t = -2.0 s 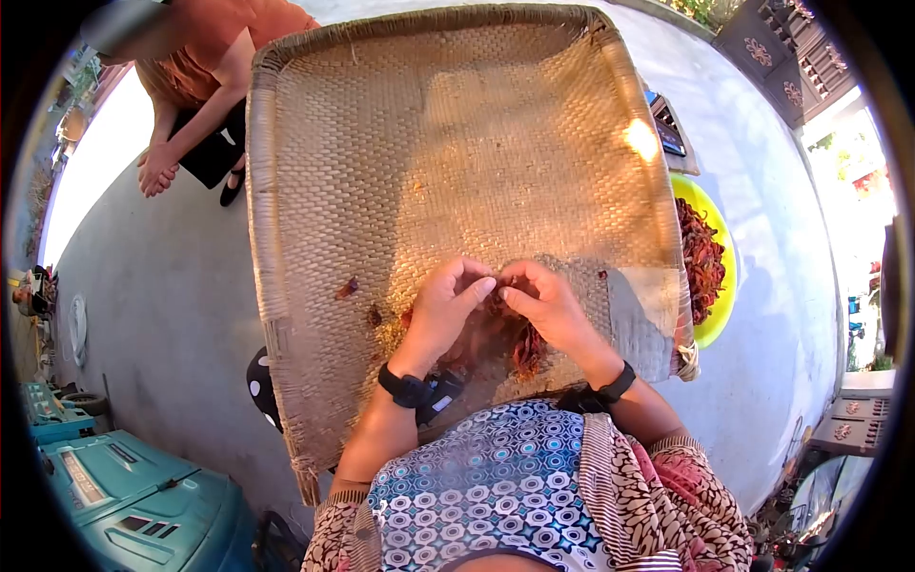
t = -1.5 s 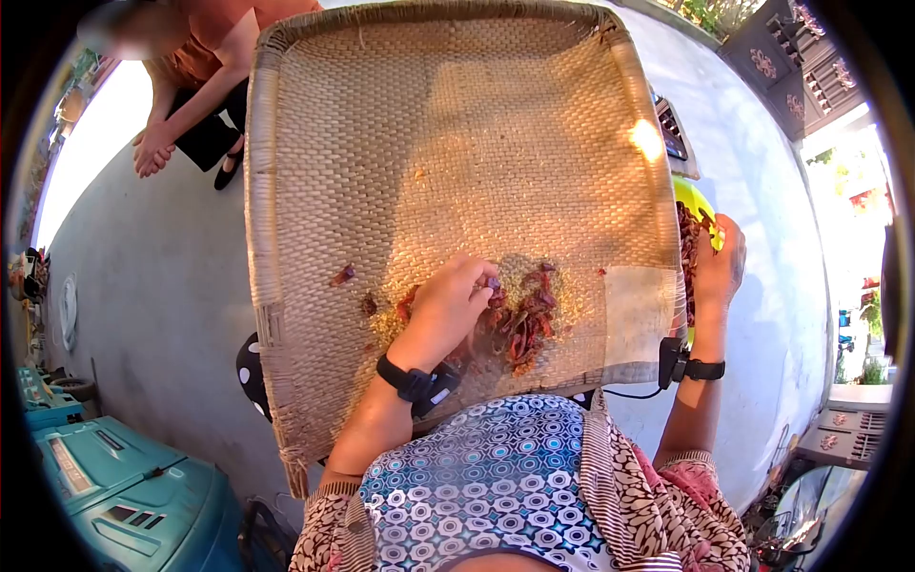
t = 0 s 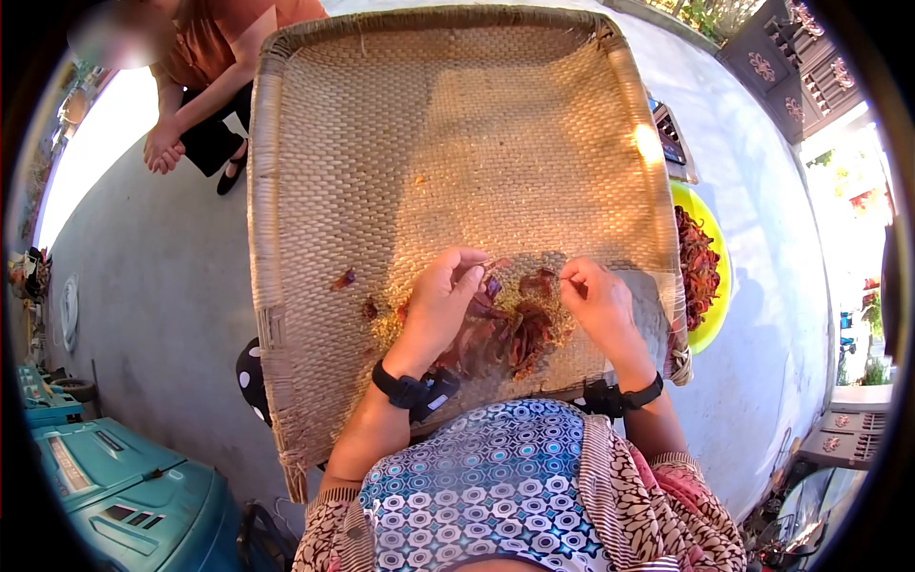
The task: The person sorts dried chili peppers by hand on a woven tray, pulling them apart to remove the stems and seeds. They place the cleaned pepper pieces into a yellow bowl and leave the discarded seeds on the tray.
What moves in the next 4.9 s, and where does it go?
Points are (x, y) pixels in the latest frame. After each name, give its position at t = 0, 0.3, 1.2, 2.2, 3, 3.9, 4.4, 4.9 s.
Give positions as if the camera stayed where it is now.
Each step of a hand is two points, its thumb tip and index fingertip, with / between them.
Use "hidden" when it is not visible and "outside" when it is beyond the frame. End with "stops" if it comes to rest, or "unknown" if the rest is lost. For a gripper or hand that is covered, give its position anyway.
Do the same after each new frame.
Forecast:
thin dried chili: (548, 279) (684, 236) hidden hidden hidden hidden hidden hidden
dried chili piece: hidden hidden (481, 272) (516, 286) hidden hidden hidden hidden
dried chili piece: hidden hidden hidden hidden hidden (487, 264) (501, 278) hidden
left hand: (480, 273)/(484, 261) (486, 277)/(490, 263) (486, 272)/(491, 260) (509, 294)/(507, 287) (501, 325)/(504, 302) (488, 279)/(486, 254) (490, 279)/(487, 264) (485, 287)/(486, 264)
right hand: (569, 282)/(572, 274) (675, 240)/(684, 224) (700, 237)/(708, 232) (531, 286)/(530, 270) (551, 309)/(552, 286) (674, 249)/(682, 236) (510, 274)/(510, 264) (704, 259)/(712, 244)

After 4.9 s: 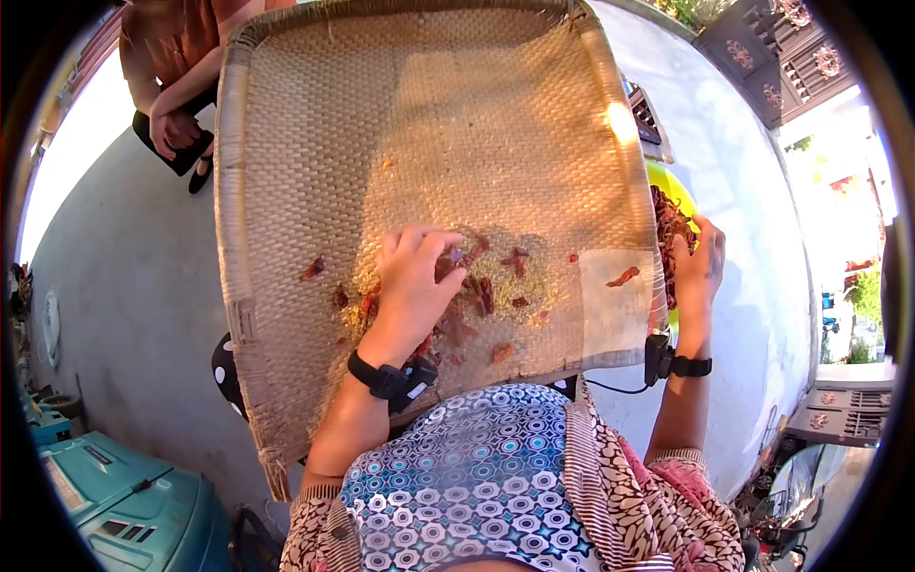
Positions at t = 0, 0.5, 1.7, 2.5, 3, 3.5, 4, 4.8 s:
long red dried chili: hidden hidden (468, 246) (664, 213) hidden hidden hidden hidden
orange-red dried chili: hidden hidden hidden (441, 236) (437, 231) (458, 247) hidden hidden
left hand: (456, 269)/(457, 245) (472, 303)/(485, 286) (457, 255)/(466, 250) (437, 243)/(436, 232) (435, 244)/(430, 235) (460, 261)/(457, 244) (453, 255)/(454, 239) (440, 286)/(440, 270)
right hand: (682, 236)/(690, 220) (625, 284)/(624, 272) (618, 234)/(624, 216) (658, 227)/(663, 219) (497, 253)/(492, 247) (649, 221)/(656, 210) (532, 236)/(530, 228) (478, 289)/(475, 277)

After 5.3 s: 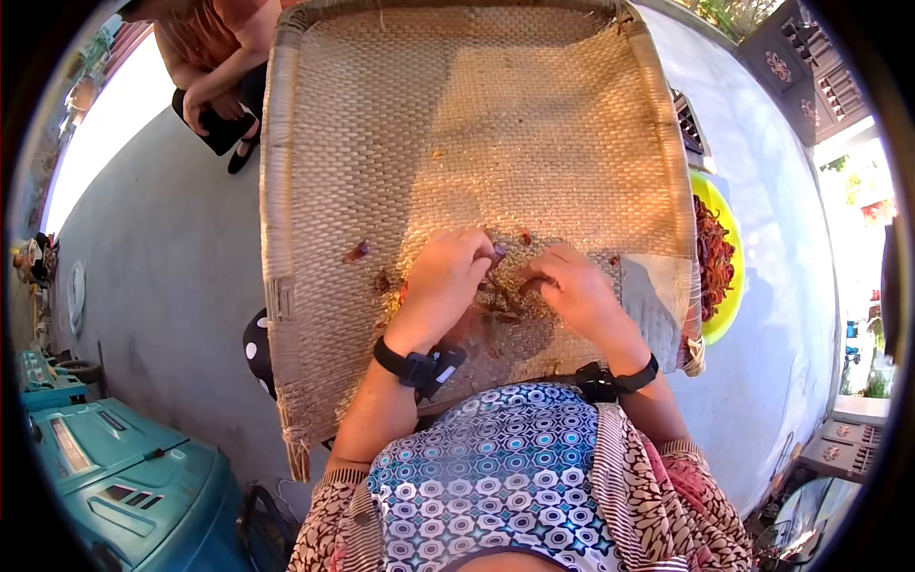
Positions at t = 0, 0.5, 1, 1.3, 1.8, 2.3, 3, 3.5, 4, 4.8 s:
thin dried chili: hidden (519, 253) (595, 241) (707, 228) hidden hidden hidden hidden hidden hidden
red dried chili: hidden hidden hidden hidden hidden (475, 245) (608, 209) hidden hidden hidden
left hand: (487, 262)/(486, 254) (484, 248)/(484, 236) (482, 242)/(479, 233) (477, 234)/(469, 228) (479, 252)/(471, 230) (466, 251)/(464, 241) (464, 247)/(472, 227) (465, 259)/(470, 246) (475, 252)/(478, 239) (486, 258)/(490, 249)
right hand: (540, 282)/(533, 273) (666, 232)/(679, 212) (616, 247)/(617, 236) (705, 236)/(718, 223) (574, 236)/(575, 222) (628, 250)/(634, 228) (625, 220)/(624, 210) (598, 237)/(601, 221) (511, 255)/(510, 239) (576, 257)/(579, 232)

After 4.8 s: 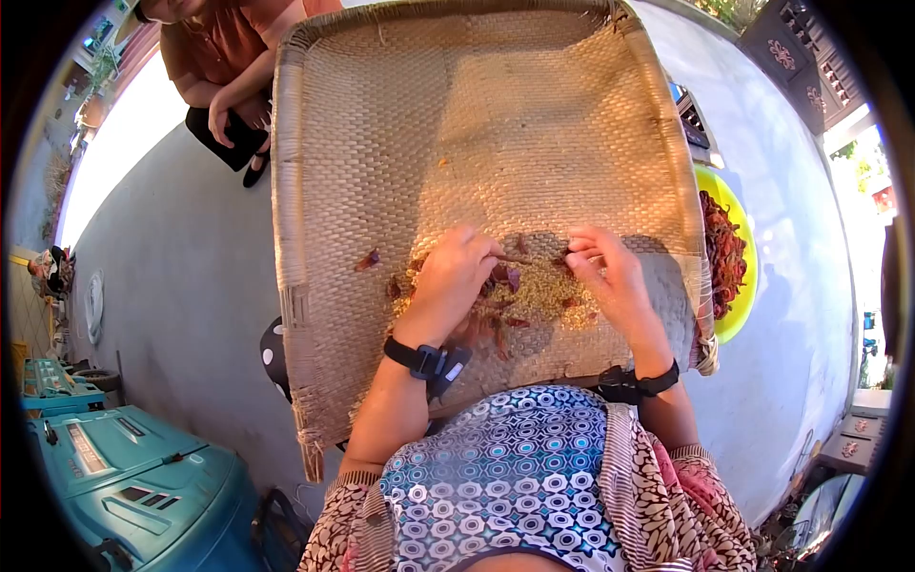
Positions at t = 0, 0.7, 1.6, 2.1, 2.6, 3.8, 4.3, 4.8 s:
dried chili piece: hidden hidden (476, 282) (510, 288) (734, 232) hidden hidden hidden
left hand: (493, 263)/(496, 253) (475, 227)/(482, 229) (465, 283)/(471, 272) (494, 298)/(493, 290) (476, 303)/(474, 292) (500, 289)/(502, 284) (486, 330)/(482, 314) (512, 317)/(507, 308)
right hand: (580, 258)/(583, 233) (703, 222)/(708, 211) (698, 235)/(708, 222) (519, 296)/(515, 280) (730, 237)/(738, 229) (584, 282)/(580, 261) (652, 245)/(656, 232) (541, 315)/(539, 303)

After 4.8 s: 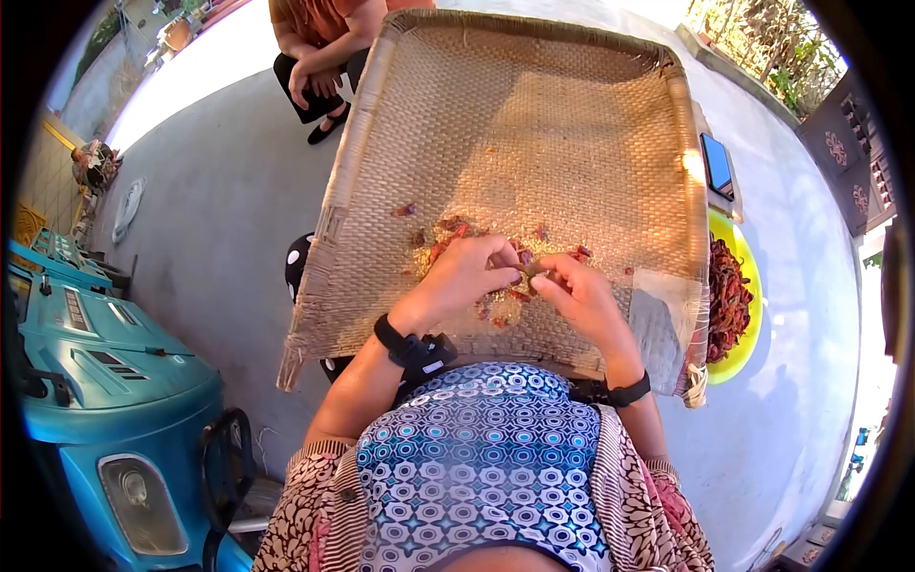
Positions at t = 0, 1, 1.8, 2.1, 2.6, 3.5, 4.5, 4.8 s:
left hand: (515, 273)/(513, 267) (516, 303)/(511, 291) (522, 289)/(529, 279) (511, 288)/(516, 276) (453, 244)/(449, 234) (509, 282)/(507, 278) (485, 246)/(483, 234) (496, 271)/(499, 258)
right hand: (541, 282)/(542, 274) (530, 281)/(525, 278) (574, 280)/(567, 270) (556, 287)/(549, 283) (738, 286)/(724, 263) (541, 270)/(536, 262) (614, 247)/(618, 230) (535, 272)/(534, 259)

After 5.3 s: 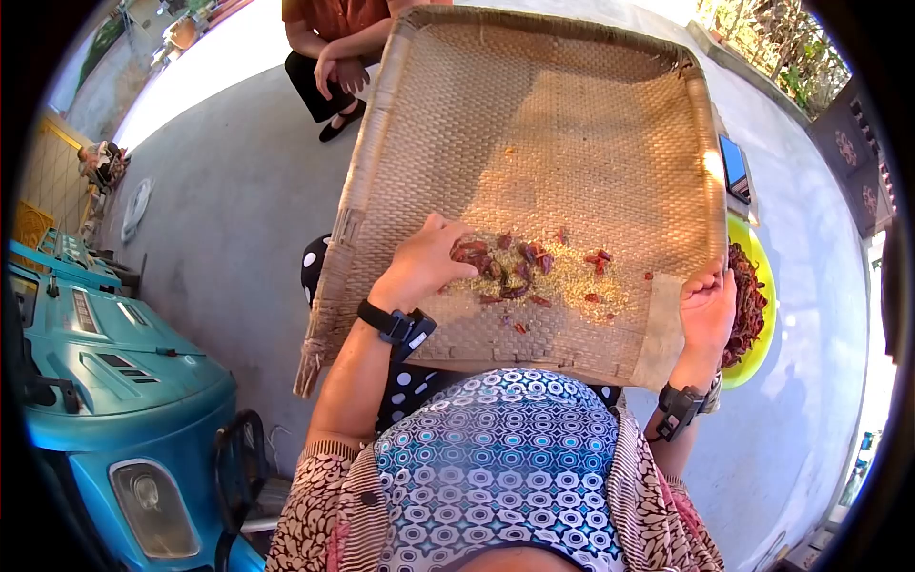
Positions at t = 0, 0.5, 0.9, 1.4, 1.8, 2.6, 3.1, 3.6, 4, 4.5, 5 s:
brown dried chili piece: hidden (535, 269) (597, 258) hidden hidden hidden hidden hidden hidden hidden hidden
small dark dried chili piece: hidden hidden hidden (582, 277) (631, 255) hidden hidden hidden hidden hidden hidden
dried chili piece: hidden hidden hidden hidden hidden hidden hidden hidden (547, 299) (733, 256) hidden
dark red dried chili: hidden hidden hidden hidden hidden hidden hidden hidden hidden (492, 254) (563, 278)
left hand: (471, 270)/(468, 234) (505, 278)/(504, 274) (504, 275)/(511, 260) (534, 283)/(537, 256) (513, 289)/(514, 265) (506, 281)/(512, 267) (524, 273)/(522, 263) (509, 290)/(503, 280) (536, 306)/(531, 297) (493, 260)/(484, 252) (548, 292)/(541, 285)
right hand: (731, 269)/(721, 256) (546, 278)/(543, 262) (612, 261)/(606, 257) (589, 277)/(582, 266) (646, 262)/(644, 257) (539, 283)/(530, 266) (528, 290)/(528, 262) (719, 259)/(711, 247) (555, 300)/(551, 287) (734, 266)/(738, 258) (578, 285)/(574, 274)

